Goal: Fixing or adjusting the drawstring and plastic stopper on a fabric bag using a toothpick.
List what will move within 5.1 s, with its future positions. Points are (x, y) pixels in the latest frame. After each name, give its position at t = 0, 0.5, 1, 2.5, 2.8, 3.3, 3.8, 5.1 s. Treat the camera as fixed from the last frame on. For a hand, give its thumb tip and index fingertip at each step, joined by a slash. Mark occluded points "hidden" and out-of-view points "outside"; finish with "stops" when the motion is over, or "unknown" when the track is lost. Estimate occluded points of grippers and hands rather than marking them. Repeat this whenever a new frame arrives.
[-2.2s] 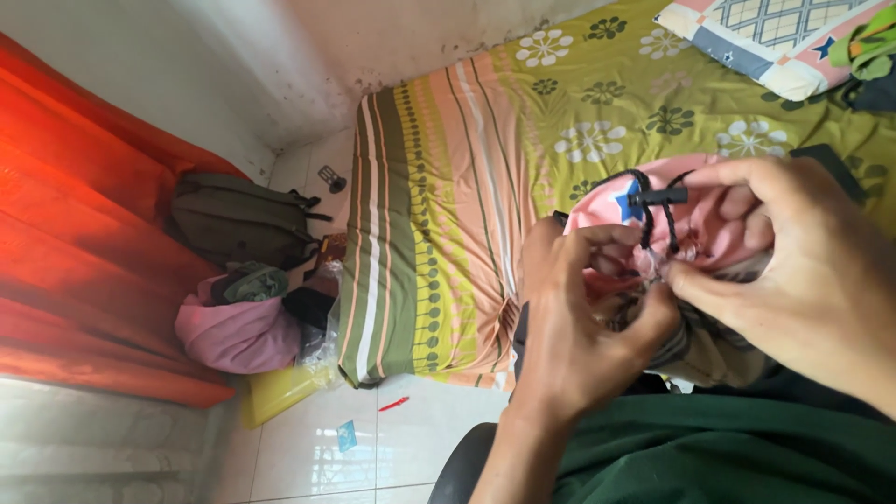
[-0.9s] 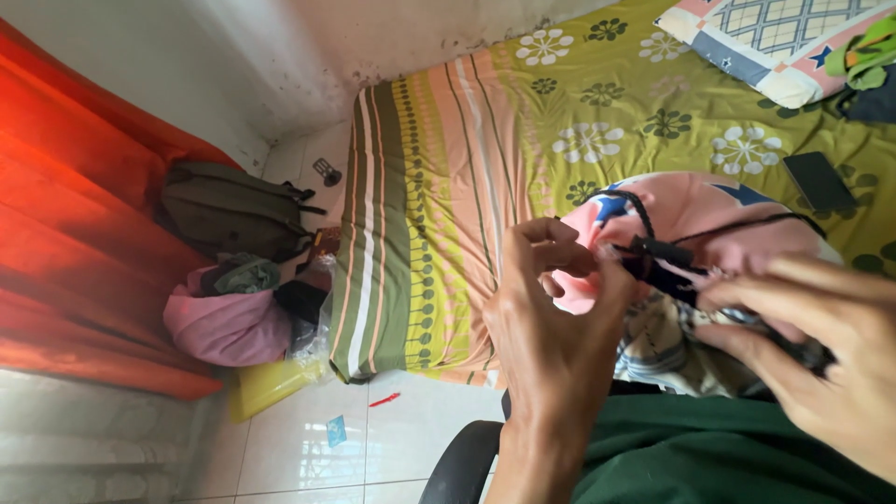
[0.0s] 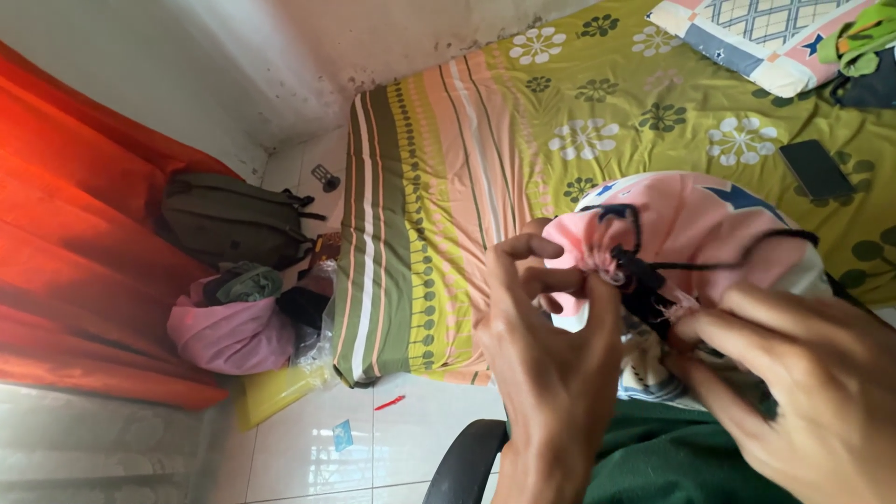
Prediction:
pink and plaid fabric drawstring bag: (679, 273) (691, 282) (691, 288) (704, 308) (695, 298) (700, 285) (700, 276) (669, 272)
black drawstring cord: (707, 266) (713, 260) (666, 202) (661, 206) (688, 180) (669, 159) (667, 125) (612, 59)
black plastic cord stopper: (637, 269) (658, 261) (689, 219) hidden hidden hidden hidden (644, 95)
left hand: (601, 278)/(557, 252) (601, 265)/(585, 261) (650, 286)/(640, 251) (672, 269)/(655, 252) (663, 274)/(643, 257) (638, 267)/(608, 255) (654, 222)/(648, 222) outside/(615, 6)
right hand: (685, 362)/(686, 325) (699, 297)/(714, 237) (706, 238)/(690, 225) (687, 232)/(647, 206) (710, 190)/(700, 194) (685, 161)/(680, 183) (682, 116)/(668, 139) unknown

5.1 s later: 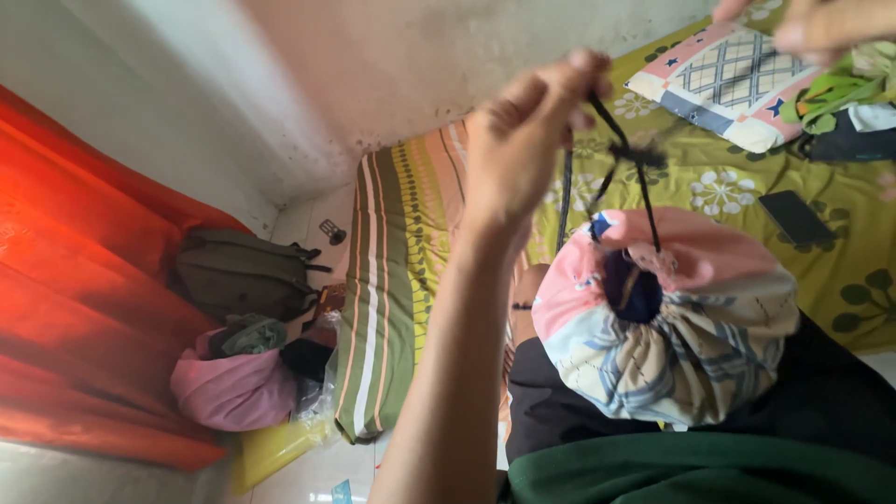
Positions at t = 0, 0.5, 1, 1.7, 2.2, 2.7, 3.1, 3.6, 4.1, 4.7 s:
pink and plaid fabric drawstring bag: (666, 314) (671, 311) (683, 313) (678, 317) (680, 318) (674, 313) (689, 338) (685, 337) (681, 342) (670, 319)
black drawstring cord: (608, 123) (584, 60) (595, 67) (586, 121) (586, 91) (594, 111) (618, 184) (647, 220) (624, 219) (605, 156)
black plastic cord stopper: (637, 154) (603, 89) (613, 94) (604, 123) (600, 115) (641, 222) (647, 258) (649, 251) (642, 267) (636, 274)
left hand: (588, 67)/(609, 81) outside outside/(579, 28) (595, 52)/(602, 78) (588, 14)/(601, 27) outside/(537, 29) (641, 116)/(621, 184) (625, 203)/(619, 259) (621, 184)/(618, 200) (580, 68)/(586, 76)

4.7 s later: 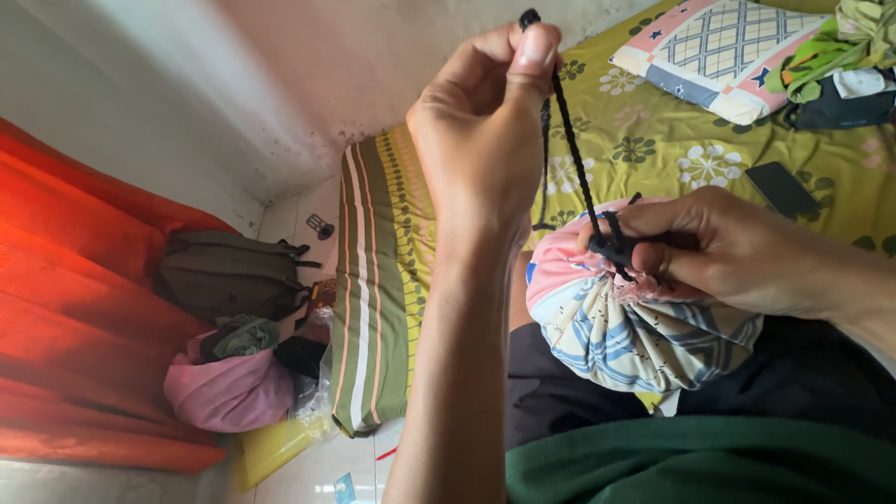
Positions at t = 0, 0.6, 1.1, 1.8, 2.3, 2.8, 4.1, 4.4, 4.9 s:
pink and plaid fabric drawstring bag: (644, 297) (641, 311) (641, 316) (657, 323) (662, 320) (677, 311) (680, 316) (658, 288) (655, 273)
black drawstring cord: (568, 133) (560, 136) (523, 174) (499, 154) (518, 151) (623, 266) (657, 260) (579, 254) (602, 237)
black plastic cord stopper: (612, 252) (618, 277) (604, 301) (619, 348) (614, 344) (650, 321) (651, 300) (595, 293) (619, 272)
left hand: (535, 38)/(543, 47) (488, 27)/(503, 39) (378, 54)/(392, 127) outside/(337, 52) (444, 10)/(465, 51) (579, 266)/(603, 303) (630, 302)/(613, 294) (584, 303)/(575, 278) (610, 290)/(573, 270)
right hand: (644, 272)/(595, 241) (651, 301)/(607, 276) (643, 319)/(603, 301) (660, 358)/(622, 323) (646, 365)/(616, 325) (657, 312)/(646, 285) (777, 313)/(838, 240) (741, 203)/(694, 194) (679, 219)/(665, 226)

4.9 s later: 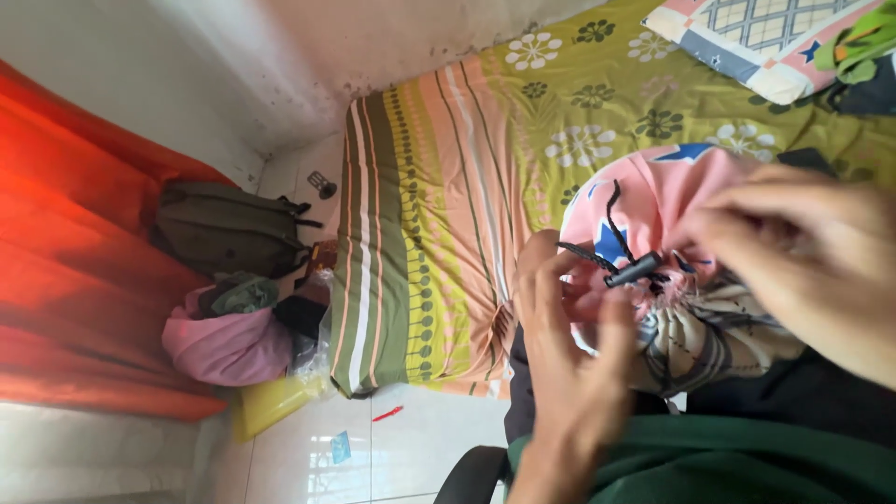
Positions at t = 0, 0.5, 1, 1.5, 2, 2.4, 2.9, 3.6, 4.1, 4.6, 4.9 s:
pink and plaid fabric drawstring bag: (672, 273) (675, 285) (687, 286) (697, 292) (696, 297) (695, 297) (695, 293) (708, 295) (701, 284) (697, 291) (701, 292)
black drawstring cord: (616, 231) (618, 224) (667, 220) (677, 217) (633, 240) (680, 142) (688, 198) (660, 235) (718, 182) (682, 199) (681, 187)
black plastic cord stopper: (633, 270) (641, 277) (683, 293) (688, 297) (664, 296) (672, 291) (674, 275) (688, 289) (696, 264) (688, 279) (695, 286)
left hand: (621, 290)/(582, 265) (692, 266)/(625, 279) (739, 285)/(663, 301) (755, 298)/(662, 297) (624, 177)/(639, 175) (680, 57)/(697, 79) (636, 228)/(651, 228) (621, 229)/(658, 244) (553, 260)/(568, 277) (632, 278)/(643, 259) (655, 306)/(655, 286)
right hand: (702, 215)/(685, 221) (633, 218)/(646, 234) (650, 204)/(658, 231) (661, 178)/(656, 211) (666, 221)/(645, 199) (679, 180)/(648, 173) (724, 170)/(702, 159) (692, 240)/(673, 214) (839, 142)/(837, 134) (729, 275)/(720, 231) (717, 265)/(722, 259)

